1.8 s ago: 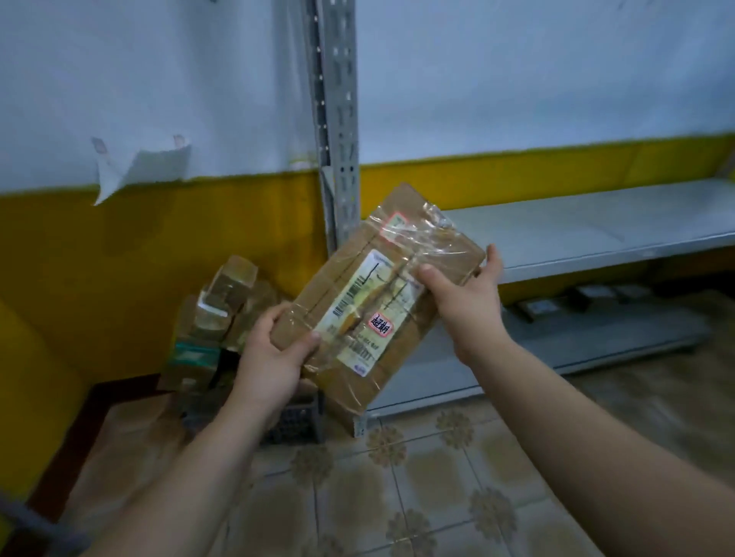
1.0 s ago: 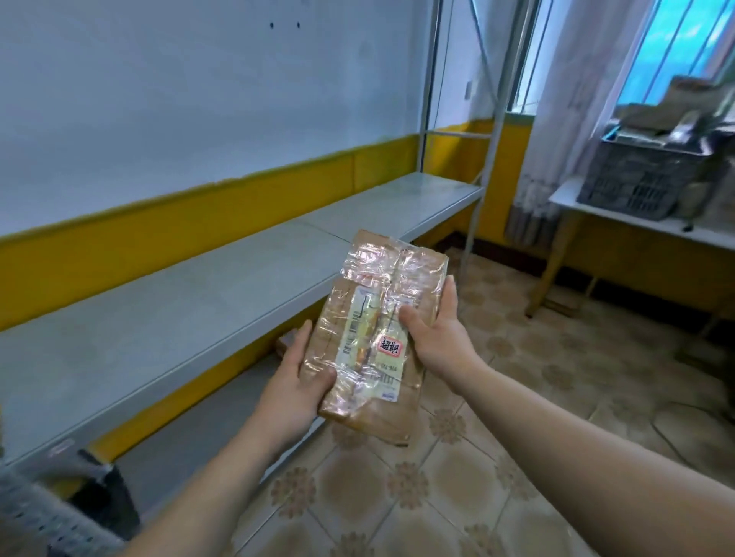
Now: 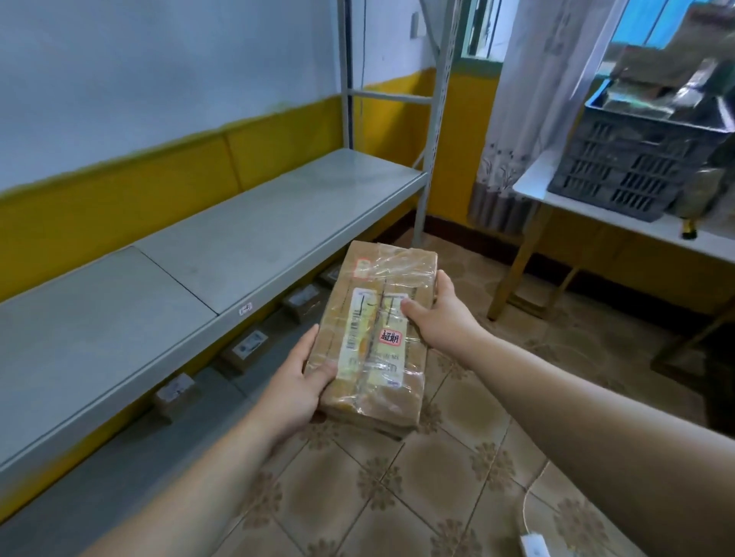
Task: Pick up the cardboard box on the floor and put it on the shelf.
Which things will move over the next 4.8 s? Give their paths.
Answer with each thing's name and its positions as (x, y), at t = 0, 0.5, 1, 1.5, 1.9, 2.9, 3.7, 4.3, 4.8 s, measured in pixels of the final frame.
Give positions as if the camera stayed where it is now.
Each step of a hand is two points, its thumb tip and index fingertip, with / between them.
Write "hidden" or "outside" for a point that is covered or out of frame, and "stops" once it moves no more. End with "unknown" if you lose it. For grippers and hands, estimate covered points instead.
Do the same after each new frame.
large taped box with yellowish label and red sticker: (374, 335) (373, 297) (340, 320) (301, 354) (289, 362) (291, 355) (291, 358) (291, 358) hidden
left hand: (336, 355)/(319, 318) (346, 304)/(333, 285) (317, 329)/(305, 315) (290, 358)/(273, 354) (268, 362)/(255, 356) (293, 351)/(273, 348) (296, 335)/(258, 332) outside unknown
right hand: (403, 299)/(420, 276) (392, 270)/(406, 251) (353, 289)/(359, 280) (318, 336)/(322, 327) (312, 336)/(309, 335) (326, 337)/(326, 323) (314, 287)/(298, 268) outside unknown

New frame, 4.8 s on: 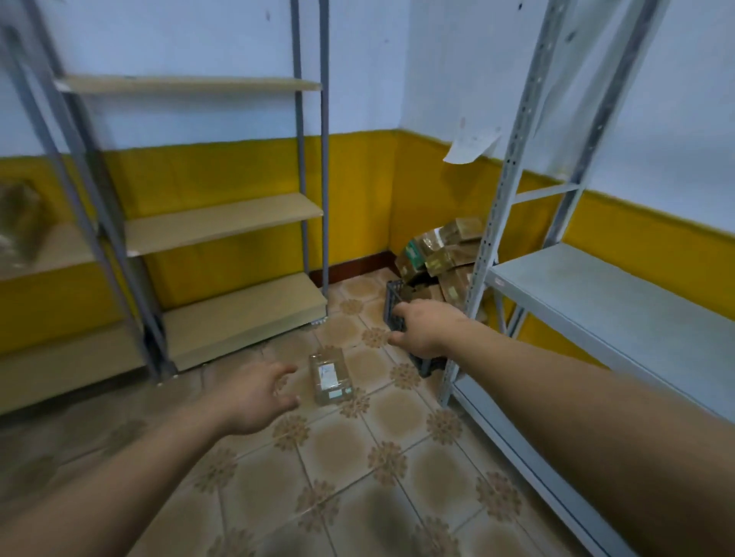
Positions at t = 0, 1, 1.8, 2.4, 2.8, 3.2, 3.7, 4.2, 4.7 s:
cardboard box with white label marked 1-6: (331, 377) (331, 377) (329, 376) (317, 330) (315, 254) (360, 211) (537, 257) (707, 312) outside
left hand: (305, 395)/(299, 361) (282, 312)/(276, 312) (320, 382)/(306, 381) (306, 333)/(302, 323) (295, 260)/(294, 246) (332, 209)/(335, 189) (478, 238)/(494, 200) (628, 284)/(658, 247) outside
right hand: (383, 334)/(393, 310) (329, 286)/(340, 286) (333, 357)/(346, 358) (330, 322)/(333, 323) (325, 247)/(332, 242) (371, 209)/(394, 201) (569, 249)/(632, 239) outside outside

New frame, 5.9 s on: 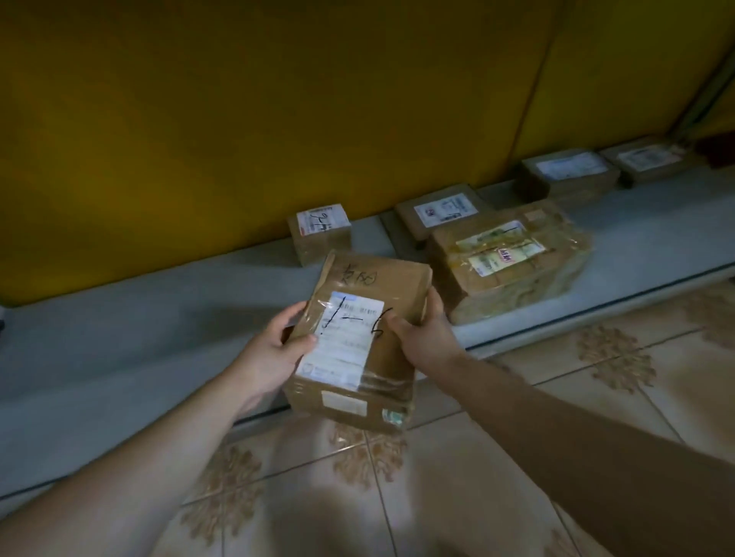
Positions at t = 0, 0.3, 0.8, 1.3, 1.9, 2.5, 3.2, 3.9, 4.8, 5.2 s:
cardboard box with white label marked 1-6: (359, 339) (349, 326) (351, 315) (353, 304) (356, 303) (348, 296) stops
left hand: (315, 338)/(310, 301) (308, 317)/(309, 285) (348, 334)/(329, 292) (350, 330)/(338, 283) (350, 326)/(338, 283) (302, 436)/(305, 374) unknown
right hand: (388, 310)/(427, 279) (379, 313)/(414, 279) (388, 292)/(407, 264) (400, 344)/(411, 316) (419, 362)/(427, 324) (484, 346)/(500, 287) unknown

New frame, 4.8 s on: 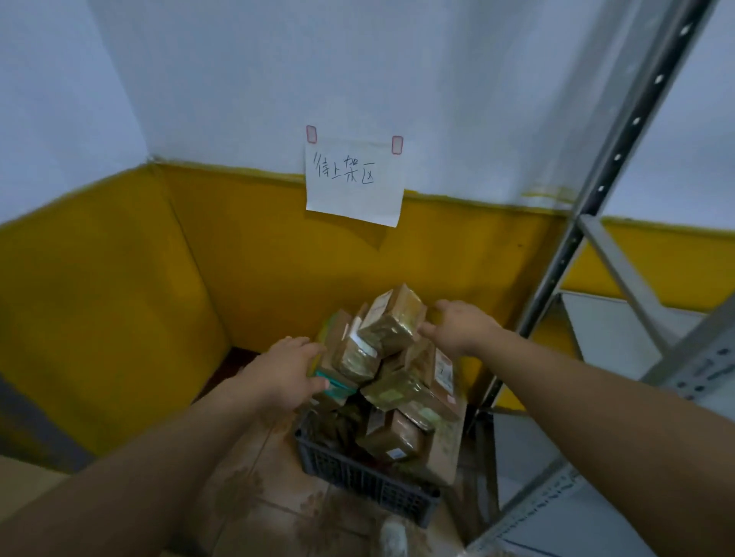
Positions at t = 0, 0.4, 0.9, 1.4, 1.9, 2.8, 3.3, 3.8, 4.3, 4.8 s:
narrow crumpled taped box marked 9-1: (356, 350) (356, 350) (361, 343) (363, 352) (363, 353) (338, 321) (297, 306) (363, 399) outside outside
squarish box with barcode label marked 9-1: (393, 319) (391, 314) (394, 328) (410, 330) (412, 326) (403, 305) (405, 308) (549, 404) hidden hidden
left hand: (331, 378)/(324, 338) (347, 328)/(344, 318) (352, 334)/(349, 323) (361, 345)/(354, 332) (358, 349)/(355, 325) (322, 311)/(326, 299) (263, 297)/(269, 272) (308, 392)/(310, 366) unknown
right hand: (415, 322)/(435, 300) (391, 294)/(407, 282) (383, 298)/(416, 292) (409, 301)/(436, 301) (415, 294)/(439, 296) (413, 289)/(436, 272) (404, 312)/(438, 283) (620, 545)/(662, 440) unknown

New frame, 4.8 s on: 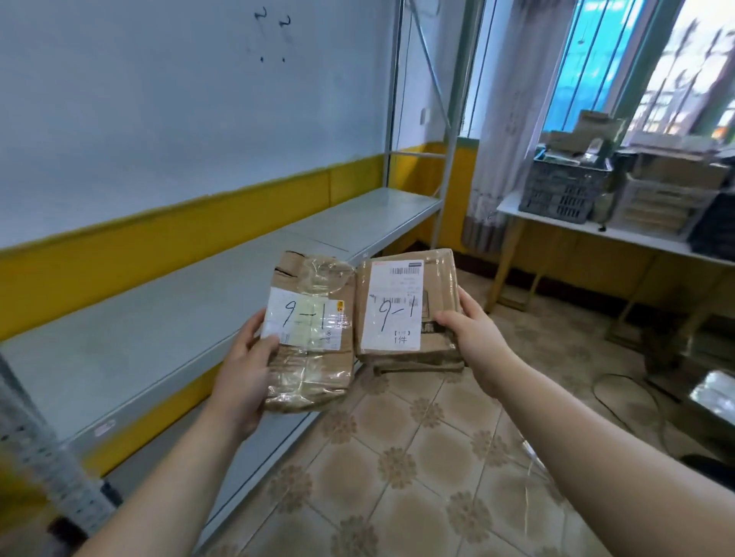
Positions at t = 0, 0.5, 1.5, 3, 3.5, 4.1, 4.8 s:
narrow crumpled taped box marked 9-1: (308, 331) (341, 274) (311, 327) (242, 437) (241, 439) (230, 417) (239, 386)
squarish box with barcode label marked 9-1: (408, 308) (410, 269) (351, 299) (280, 403) (284, 404) stops
left hand: (274, 338)/(271, 309) (320, 278)/(319, 257) (294, 336)/(286, 322) (231, 438)/(222, 433) (243, 438)/(220, 437) (237, 430)/(223, 414) (241, 389)/(234, 382)
right hand: (435, 316)/(445, 281) (429, 265)/(441, 241) (367, 288)/(362, 275) (287, 396)/(282, 391) (282, 405)/(273, 389) (280, 407)/(270, 391) (287, 409)/(275, 391)

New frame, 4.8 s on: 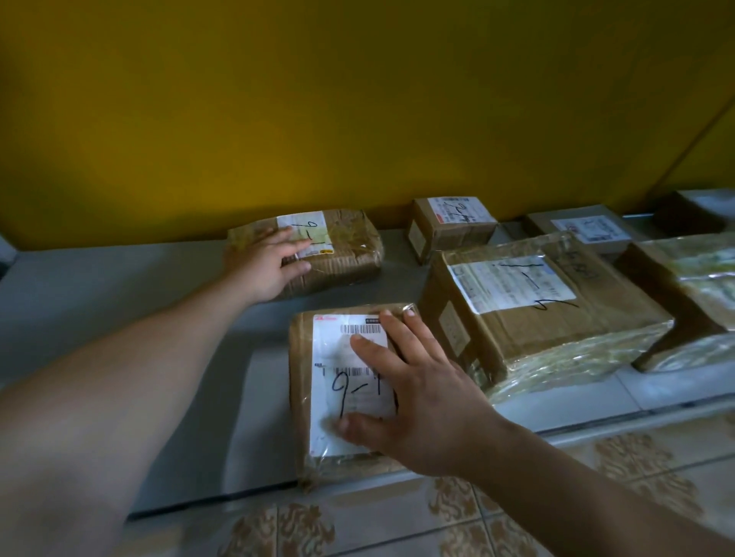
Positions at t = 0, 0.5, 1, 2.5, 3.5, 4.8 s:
squarish box with barcode label marked 9-1: (358, 390) (356, 389) (351, 382) (382, 359) hidden hidden
left hand: (308, 260)/(308, 236) (320, 253)/(320, 234) (296, 322)/(279, 294) (405, 393)/(391, 305) unknown
right hand: (335, 426)/(355, 324) (335, 424)/(355, 322) (354, 342)/(352, 302) (537, 325)/(548, 287) unknown

